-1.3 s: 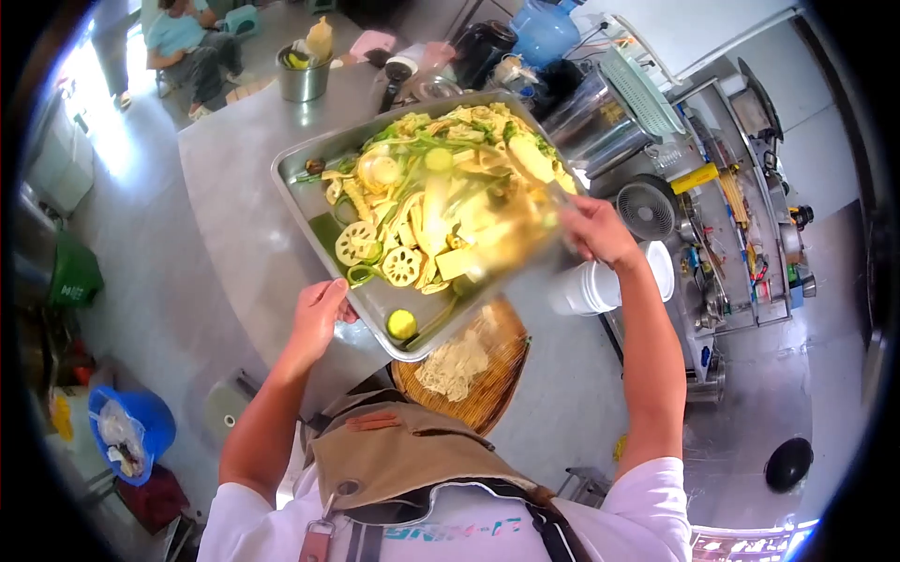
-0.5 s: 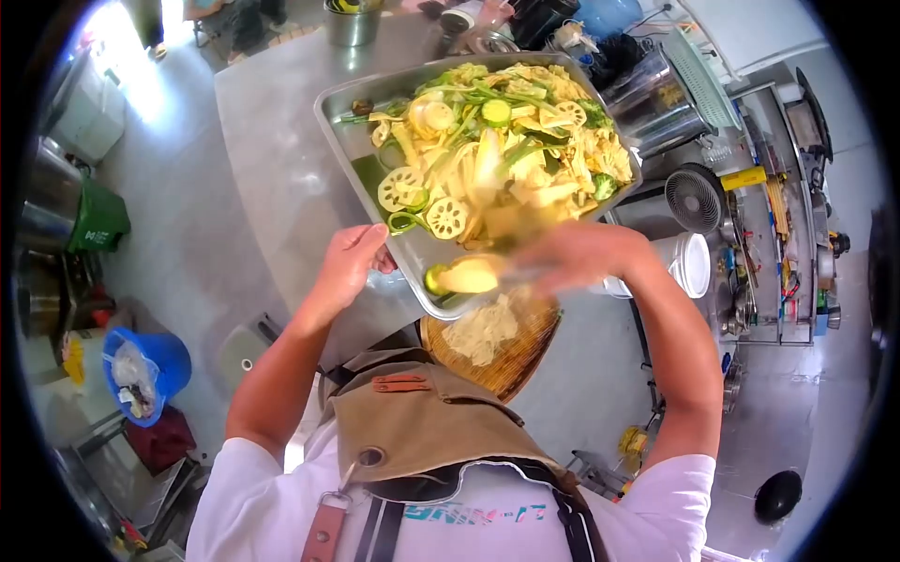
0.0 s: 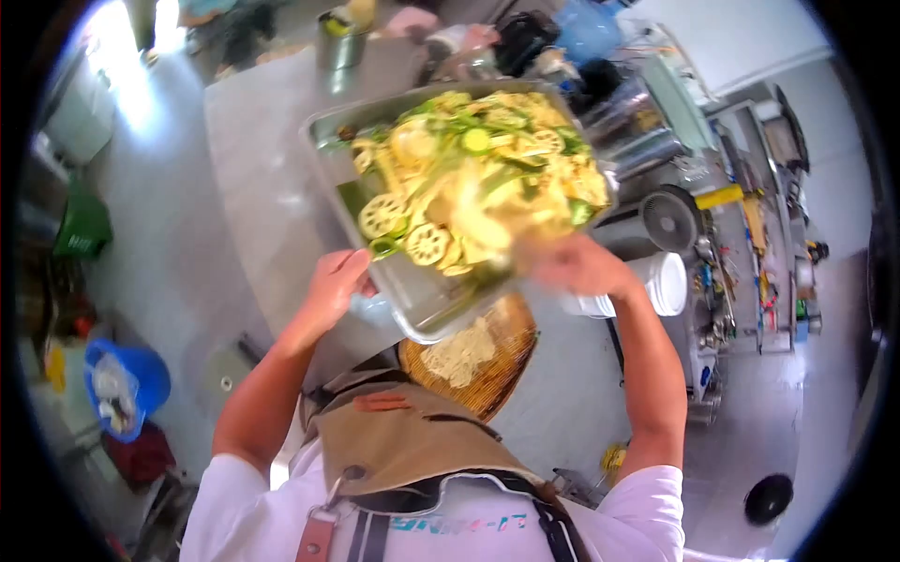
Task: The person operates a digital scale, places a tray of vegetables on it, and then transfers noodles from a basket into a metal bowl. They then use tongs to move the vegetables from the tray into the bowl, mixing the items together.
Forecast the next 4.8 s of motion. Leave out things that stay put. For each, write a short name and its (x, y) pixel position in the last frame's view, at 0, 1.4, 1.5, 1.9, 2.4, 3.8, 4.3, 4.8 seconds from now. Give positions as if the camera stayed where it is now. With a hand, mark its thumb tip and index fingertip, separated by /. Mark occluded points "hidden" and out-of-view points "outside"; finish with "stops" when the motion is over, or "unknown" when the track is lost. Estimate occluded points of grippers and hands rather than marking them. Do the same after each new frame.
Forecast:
yellow-tipped metal tongs: (503, 242) (485, 270) (492, 272) (482, 285) (469, 257) (457, 246) (403, 249) (561, 176)
right hand: (537, 275)/(524, 244) (518, 296)/(509, 253) (530, 293)/(525, 251) (526, 294)/(508, 252) (525, 280)/(500, 245) (512, 266)/(501, 220) (443, 279)/(437, 245) (581, 214)/(579, 185)

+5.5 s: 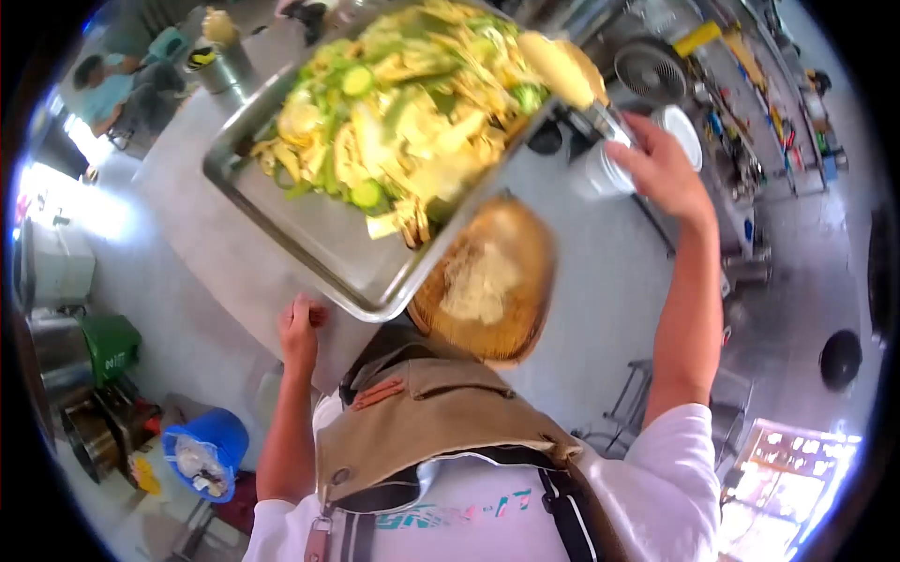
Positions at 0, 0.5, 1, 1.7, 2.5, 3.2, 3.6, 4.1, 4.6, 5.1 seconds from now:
yellow-tipped metal tongs: (591, 101) (522, 302) (527, 273) (550, 343) (675, 313) (716, 202) (727, 172) (753, 149) (743, 151) (732, 212)
large steel mixing bowl: hidden hidden hidden hidden (673, 70) (673, 70) (675, 73) (693, 91) (745, 156) (733, 229)
wide yellow noodles: hidden hidden hidden hidden (675, 73) (675, 73) (679, 79) (696, 95) (750, 161) (732, 230)
left hand: (302, 300)/(317, 315) (349, 346)/(343, 349) (466, 332)/(456, 332) (481, 301)/(477, 304) (629, 263)/(624, 266) (697, 104)/(694, 105) (680, 83)/(678, 85) (701, 108)/(697, 109) (757, 180)/(752, 180) (747, 258)/(740, 258)
right hand: (607, 149)/(607, 124) (523, 323)/(529, 317) (528, 287)/(530, 292) (554, 358)/(551, 358) (675, 328)/(672, 323) (720, 212)/(716, 208) (732, 180)/(727, 179) (756, 161)/(756, 154) (750, 154)/(742, 141) (739, 200)/(732, 195)

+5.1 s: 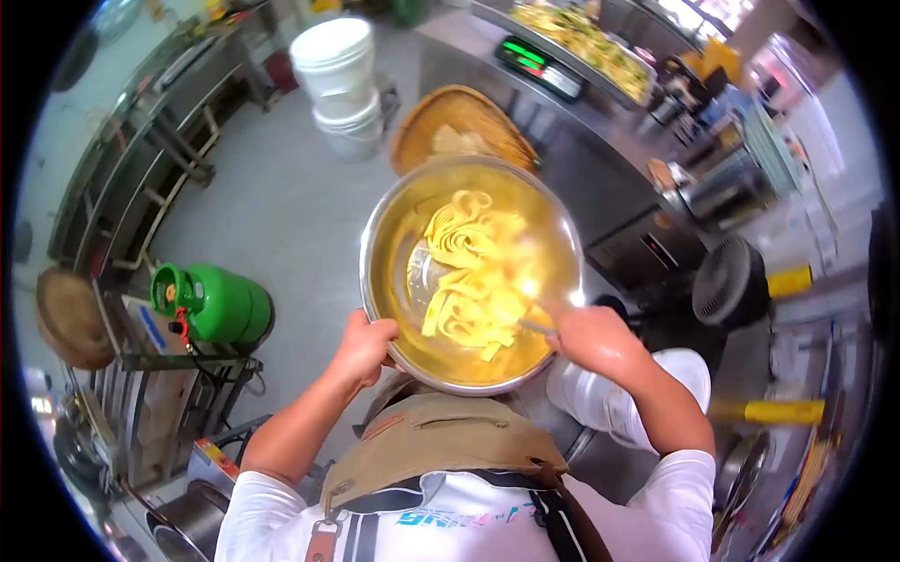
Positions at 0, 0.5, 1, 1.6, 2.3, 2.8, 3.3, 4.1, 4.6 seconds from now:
yellow-tipped metal tongs: (517, 312) (328, 121) (317, 47) (367, 1) outside outside outside outside outside
large steel mixing bowl: (472, 274) (326, 129) (302, 59) (354, 10) outside outside outside outside outside
wide yellow noodles: (471, 274) (322, 134) (291, 58) (350, 2) outside outside outside outside outside
left hand: (403, 327)/(406, 322) (269, 172)/(275, 179) (253, 86)/(260, 88) (304, 22)/(310, 24) outside outside outside outside outside
right hand: (556, 336)/(559, 305) (362, 126)/(355, 116) (335, 39)/(339, 34) (376, 4)/(378, 3) outside outside outside outside outside

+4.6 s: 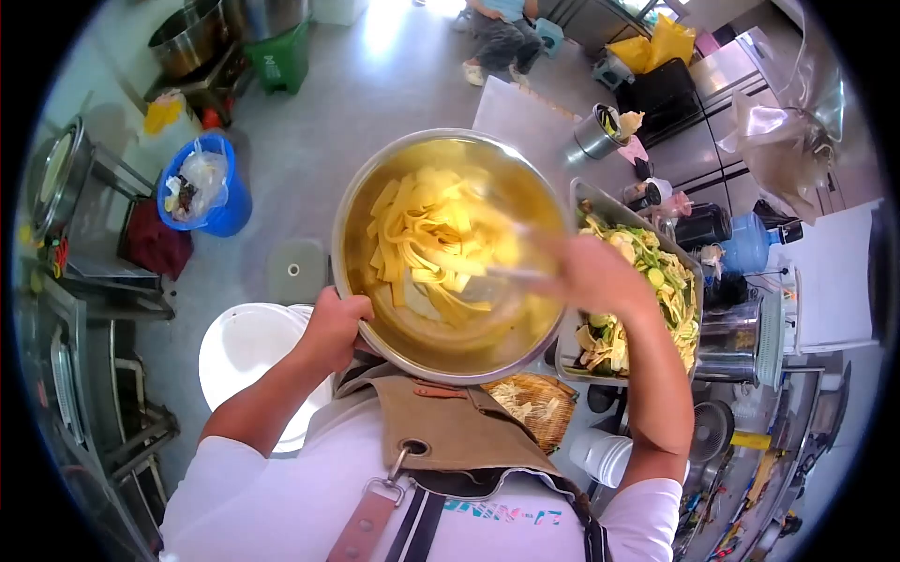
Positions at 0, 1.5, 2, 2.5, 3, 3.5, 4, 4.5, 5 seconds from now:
yellow-tipped metal tongs: (495, 259) (605, 246) (604, 243) (601, 261) (597, 298) (606, 248) (609, 273) (518, 312) (497, 286)
wide yellow noodles: (436, 239) (433, 254) (444, 251) (443, 254) (444, 256) (442, 255) (452, 255) (441, 259) (446, 252)
pile of mixed sliced vegetables: (650, 288) (650, 304) (647, 303) (649, 303) (649, 300) (655, 304) (658, 308) (656, 298) (656, 298)
left hand: (373, 305)/(374, 296) (355, 293)/(353, 278) (362, 283)/(359, 268) (361, 282)/(352, 269) (362, 289)/(352, 273) (359, 291)/(347, 275) (371, 287)/(362, 270) (376, 290)/(372, 277) (371, 290)/(367, 277)
right hand: (533, 281)/(531, 234) (612, 277)/(614, 256) (603, 268)/(606, 262) (600, 291)/(607, 280) (599, 325)/(606, 313) (605, 273)/(605, 269) (620, 286)/(611, 279) (545, 350)/(553, 307) (512, 318)/(509, 297)

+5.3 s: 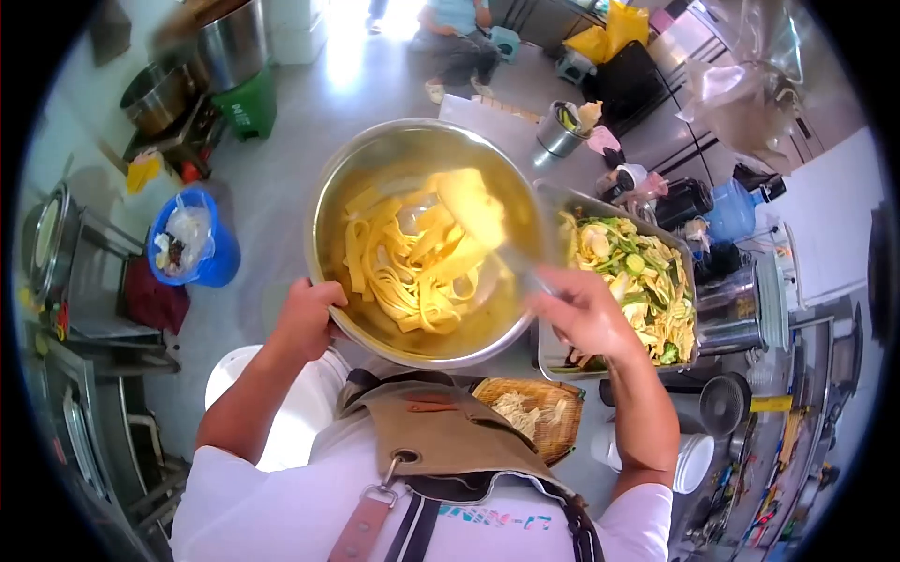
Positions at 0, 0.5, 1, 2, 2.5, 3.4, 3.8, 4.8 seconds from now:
yellow-tipped metal tongs: (503, 250) (694, 155) (691, 215) (534, 269) (448, 306) (510, 291) (499, 284) (741, 196)
large steel mixing bowl: (427, 243) (482, 194) (438, 213) (418, 226) (431, 246) (454, 241) (460, 231) (500, 199)
wide yellow noodles: (419, 256) (582, 129) (637, 196) (394, 256) (399, 273) (430, 269) (432, 258) (689, 172)
left hand: (343, 293)/(345, 282) (379, 227)/(387, 219) (339, 257)/(337, 250) (335, 276)/(337, 275) (346, 303)/(354, 290) (370, 283)/(373, 271) (374, 278)/(373, 266) (405, 222)/(398, 215)
right hand: (534, 303)/(520, 285) (706, 217)/(685, 202) (697, 259)/(684, 256) (583, 312)/(585, 272) (491, 331)/(490, 307) (549, 314)/(538, 284) (541, 314)/(531, 296) (753, 242)/(741, 226)

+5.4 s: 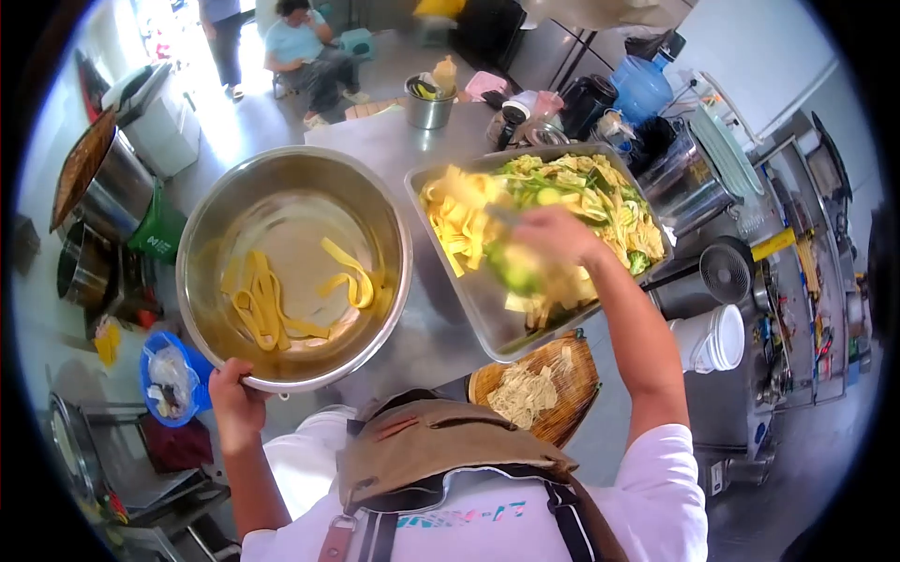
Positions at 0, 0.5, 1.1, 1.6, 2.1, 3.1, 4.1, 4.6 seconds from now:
yellow-tipped metal tongs: (492, 211) (505, 188) (310, 307) (320, 318) (357, 373) (472, 129) (512, 191) (317, 333)
large steel mixing bowl: (294, 268) (287, 284) (305, 298) (299, 308) (291, 312) (308, 260) (309, 282) (324, 296)
wide yellow noodles: (458, 218) (458, 218) (458, 218) (458, 218) (458, 218) (420, 147) (454, 225) (454, 225)
left hand: (244, 366)/(245, 354) (245, 378)/(246, 370) (265, 386)/(267, 371) (266, 392)/(273, 376) (268, 399)/(269, 381) (266, 350)/(264, 338) (272, 377)/(271, 362) (282, 388)/(279, 377)
right hand: (518, 233)/(518, 235) (536, 197)/(553, 184) (334, 314)/(335, 291) (349, 319)/(339, 288) (401, 380)/(402, 345) (519, 190)/(502, 174) (543, 212)/(555, 196) (359, 348)/(368, 331)

